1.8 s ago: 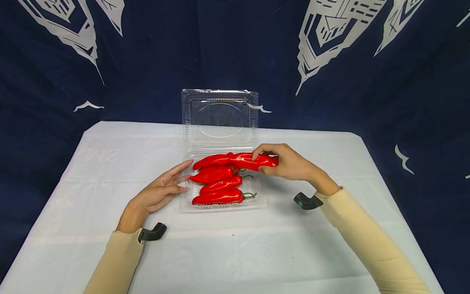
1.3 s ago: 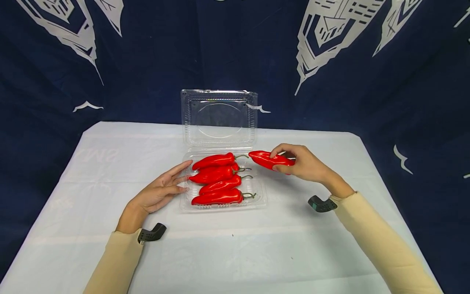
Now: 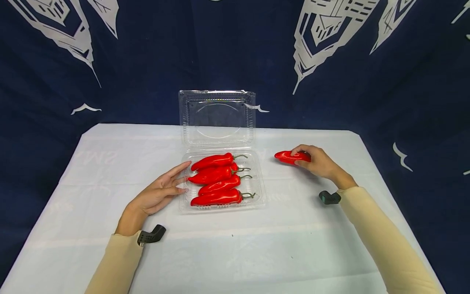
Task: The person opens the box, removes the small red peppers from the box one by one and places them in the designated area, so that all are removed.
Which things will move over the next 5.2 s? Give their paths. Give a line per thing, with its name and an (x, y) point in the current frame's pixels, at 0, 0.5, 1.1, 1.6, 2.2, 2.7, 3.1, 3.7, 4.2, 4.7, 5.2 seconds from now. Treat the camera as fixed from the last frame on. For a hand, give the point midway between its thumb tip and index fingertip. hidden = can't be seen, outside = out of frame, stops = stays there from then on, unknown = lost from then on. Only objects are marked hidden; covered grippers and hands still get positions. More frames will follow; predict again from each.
small red pepper: (292, 158) (288, 158) (286, 159) stops
right hand: (298, 159) (295, 159) (293, 160) (289, 160) (290, 160) (289, 160) (289, 153) (281, 152) (269, 156) (251, 172) (234, 189)

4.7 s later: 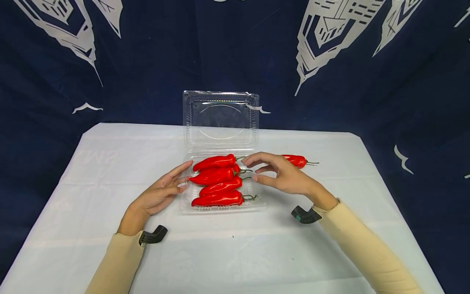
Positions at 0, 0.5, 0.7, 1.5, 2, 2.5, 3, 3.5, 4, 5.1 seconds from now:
small red pepper: (218, 198) (218, 198) (218, 198) (218, 198) (218, 199) (218, 198) (219, 198) (219, 199) (223, 196) (244, 180)
right hand: (253, 173) (236, 190) (232, 195) (227, 200) (227, 201) (226, 201) (227, 202) (225, 205) (228, 199) (252, 182)

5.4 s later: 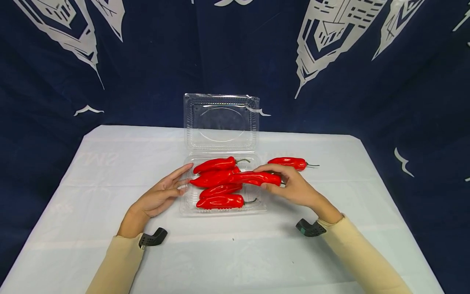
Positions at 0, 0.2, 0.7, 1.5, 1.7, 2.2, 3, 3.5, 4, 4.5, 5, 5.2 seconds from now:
small red pepper: (255, 178) (261, 177) (279, 174) (292, 176) stops
right hand: (262, 181) (269, 179) (287, 176) (299, 177) (300, 178) (301, 179) (300, 178) (300, 177) (300, 176) (299, 177) (300, 176) (302, 175)

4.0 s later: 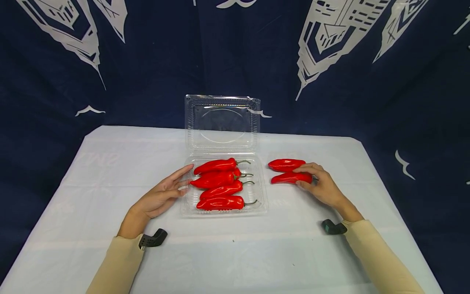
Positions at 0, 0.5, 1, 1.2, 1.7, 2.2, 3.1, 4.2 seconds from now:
right hand: (300, 178) (299, 179) (301, 178) (302, 177) (299, 174) (292, 172) (273, 172) (241, 176)

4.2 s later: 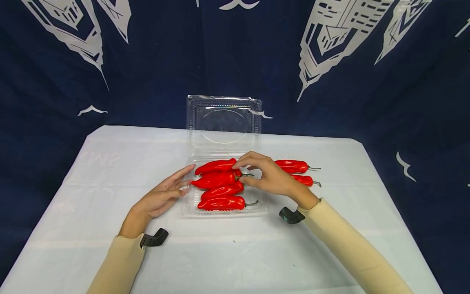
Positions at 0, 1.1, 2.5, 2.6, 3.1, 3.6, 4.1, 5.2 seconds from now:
small red pepper: (215, 180) (215, 180) (214, 182) (214, 182) (215, 187) (216, 187) (219, 188) (232, 181)
right hand: (242, 176) (227, 181) (223, 186) (223, 186) (223, 189) (224, 189) (228, 192) (237, 185)

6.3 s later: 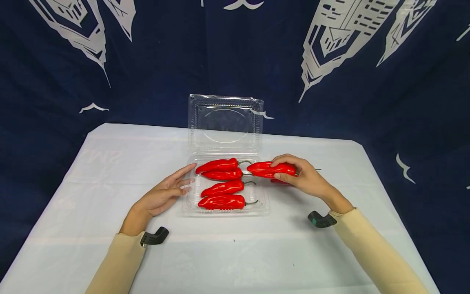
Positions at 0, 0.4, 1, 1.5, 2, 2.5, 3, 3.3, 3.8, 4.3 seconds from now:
small red pepper: (272, 170) (287, 168) (313, 166) (330, 164) (336, 166) (342, 165) (336, 168) (335, 167) (331, 167) (329, 168)
right hand: (278, 172) (293, 169) (319, 167) (336, 164) (342, 166) (348, 164) (343, 166) (342, 166) (338, 166) (335, 167)

